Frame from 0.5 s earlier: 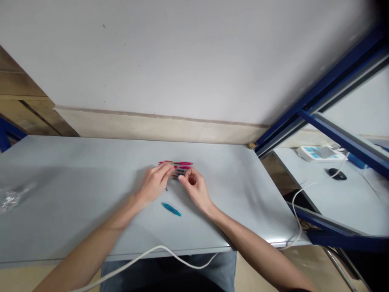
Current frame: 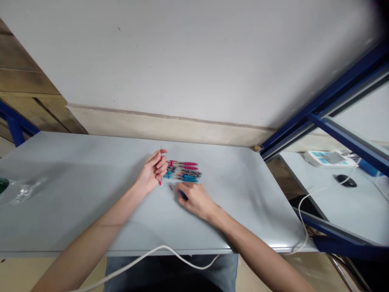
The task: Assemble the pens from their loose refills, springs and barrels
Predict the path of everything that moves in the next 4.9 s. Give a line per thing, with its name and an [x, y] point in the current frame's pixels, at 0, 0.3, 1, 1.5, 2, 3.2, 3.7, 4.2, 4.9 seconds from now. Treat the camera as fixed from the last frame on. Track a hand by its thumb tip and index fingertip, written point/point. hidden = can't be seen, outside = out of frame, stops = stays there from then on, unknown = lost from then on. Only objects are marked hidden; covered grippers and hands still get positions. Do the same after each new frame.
blue pen grip section: [183, 195] [185, 191] [185, 193] [185, 193] [185, 193] [183, 181] [189, 177] [187, 177] [188, 180]
clear pen barrel with pink clip: [160, 175] [161, 175] [155, 176] [151, 176] [152, 177] [150, 180] [149, 177] [150, 177] [158, 173]
small metal spring: [171, 187] [171, 187] [178, 178] [182, 172] [182, 174] hidden hidden hidden hidden
left hand: [164, 154]/[166, 154] [164, 155]/[163, 159] [175, 173]/[176, 174] [170, 178]/[177, 181] [174, 180]/[179, 182] [179, 179]/[179, 181] [178, 176]/[179, 173] [179, 177]/[181, 175] [170, 178]/[191, 169]
right hand: [181, 195]/[177, 195] [180, 189]/[179, 189] [189, 174]/[185, 173] [187, 173]/[184, 174] [186, 174]/[183, 174] [184, 186]/[185, 188] [188, 173]/[185, 173] [189, 172]/[185, 173] [182, 179]/[179, 178]

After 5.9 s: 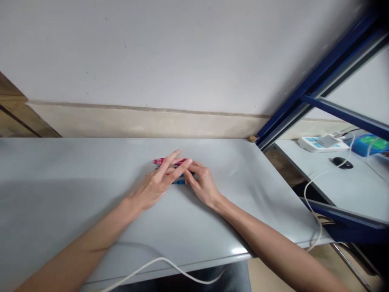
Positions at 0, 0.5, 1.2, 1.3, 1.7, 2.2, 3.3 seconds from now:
blue pen grip section: [183, 173] [185, 172] [183, 172] [182, 172] [181, 173] [186, 172] [185, 181]
left hand: [173, 177]/[191, 165] [171, 170]/[170, 171] [174, 172]/[172, 172] [174, 172]/[172, 173] [175, 174]/[172, 172] [176, 174]/[173, 174] [173, 187]/[174, 191]
right hand: [184, 168]/[183, 181] [185, 166]/[183, 170] [183, 168]/[182, 170] [183, 169]/[181, 169] [184, 166]/[185, 174] [188, 162]/[187, 174] [189, 165]/[192, 179]

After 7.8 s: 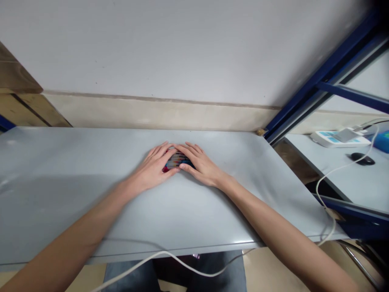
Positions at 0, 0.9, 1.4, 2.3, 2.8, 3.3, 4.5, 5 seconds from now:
clear pen barrel with pink clip: [167, 169] [167, 173] [165, 165] hidden hidden [164, 160] [159, 157] [159, 159]
red ink refill: hidden hidden hidden hidden [180, 158] [179, 154] [174, 145] [175, 146]
left hand: [178, 168]/[180, 151] [178, 170]/[178, 167] [176, 158]/[174, 160] [168, 159]/[173, 163] [174, 159]/[174, 160] [172, 158]/[173, 160] [168, 153]/[166, 161] [170, 153]/[168, 161]
right hand: [180, 167]/[173, 146] [185, 154]/[180, 145] [182, 157]/[182, 159] [180, 159]/[179, 157] [192, 157]/[180, 158] [198, 146]/[193, 151] [185, 167]/[187, 176] [182, 171]/[185, 177]

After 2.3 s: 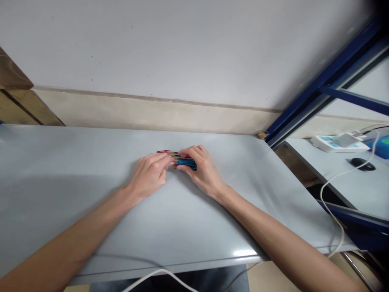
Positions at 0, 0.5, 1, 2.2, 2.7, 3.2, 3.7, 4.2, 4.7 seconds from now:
blue pen grip section: [185, 162] [187, 165] hidden hidden hidden hidden [203, 167] [193, 179] [195, 179]
clear pen barrel with pink clip: hidden hidden [163, 164] [158, 161] [157, 162] [164, 169] [163, 191] [168, 197] [168, 197]
red ink refill: hidden [179, 162] [179, 157] [174, 148] [175, 149] [181, 157] [196, 181] [192, 190] [192, 190]
left hand: [167, 162]/[172, 166] [174, 162]/[174, 163] [171, 161]/[172, 163] [168, 155]/[165, 164] [169, 156]/[167, 164] [177, 162]/[173, 171] [176, 168]/[173, 170] [171, 175]/[170, 175] [172, 176]/[175, 174]
right hand: [180, 162]/[179, 161] [193, 160]/[179, 161] [199, 149]/[194, 154] [185, 171]/[187, 181] [182, 176]/[185, 181] [186, 164]/[185, 173] [188, 160]/[193, 173] [177, 180]/[186, 190] [175, 190]/[184, 189]

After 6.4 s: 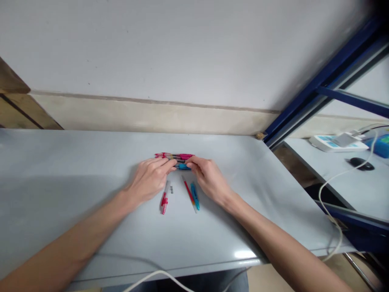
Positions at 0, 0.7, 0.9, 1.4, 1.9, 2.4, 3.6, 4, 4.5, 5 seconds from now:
blue pen grip section: [184, 166] [187, 169] [186, 169] [186, 171] [187, 165] [216, 155] [198, 177] [208, 198] [200, 193] [200, 193]
clear pen barrel with blue clip: [171, 166] [173, 169] [174, 169] [175, 171] [173, 162] [165, 161] [162, 165] [162, 166] [163, 170] [158, 172]
black ink refill: hidden hidden hidden hidden [181, 164] [180, 155] [181, 156] [181, 156] [185, 156] [187, 195]
left hand: [171, 165]/[176, 166] [172, 170]/[172, 177] [172, 171]/[171, 178] [174, 171]/[172, 178] [165, 168]/[180, 165] [165, 161]/[164, 169] [168, 163]/[167, 171] [168, 163]/[166, 172] [172, 164]/[170, 175] [169, 164]/[174, 159]
right hand: [191, 162]/[186, 169] [183, 168]/[177, 169] [181, 170]/[178, 171] [192, 166]/[188, 175] [190, 167]/[183, 169] [207, 150]/[205, 158] [186, 176]/[180, 176] [199, 176]/[196, 183] [189, 168]/[188, 173] [189, 160]/[197, 180]

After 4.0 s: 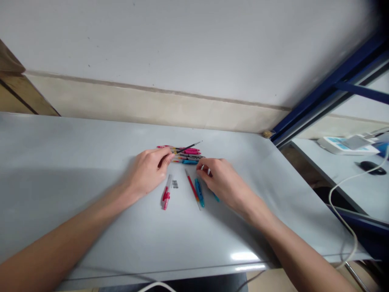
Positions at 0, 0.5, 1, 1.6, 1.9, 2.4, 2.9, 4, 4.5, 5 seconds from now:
blue pen grip section: [214, 195] [205, 189] stops
clear pen barrel with blue clip: [166, 157] [169, 160] [162, 162] [160, 192] [152, 196] stops
black ink refill: [187, 148] [192, 147] [196, 188] [192, 197] stops
left hand: [171, 155]/[169, 165] [176, 156]/[173, 168] [173, 156]/[178, 151] [167, 167]/[168, 166] [172, 160]/[170, 163] [176, 160]/[179, 161] stops
right hand: [204, 171]/[200, 178] [195, 161]/[193, 167] [196, 152]/[204, 174] [194, 162]/[199, 170] [194, 160]/[194, 160] [190, 161]/[193, 163] [196, 161]/[197, 164] [188, 195]/[174, 189] unknown

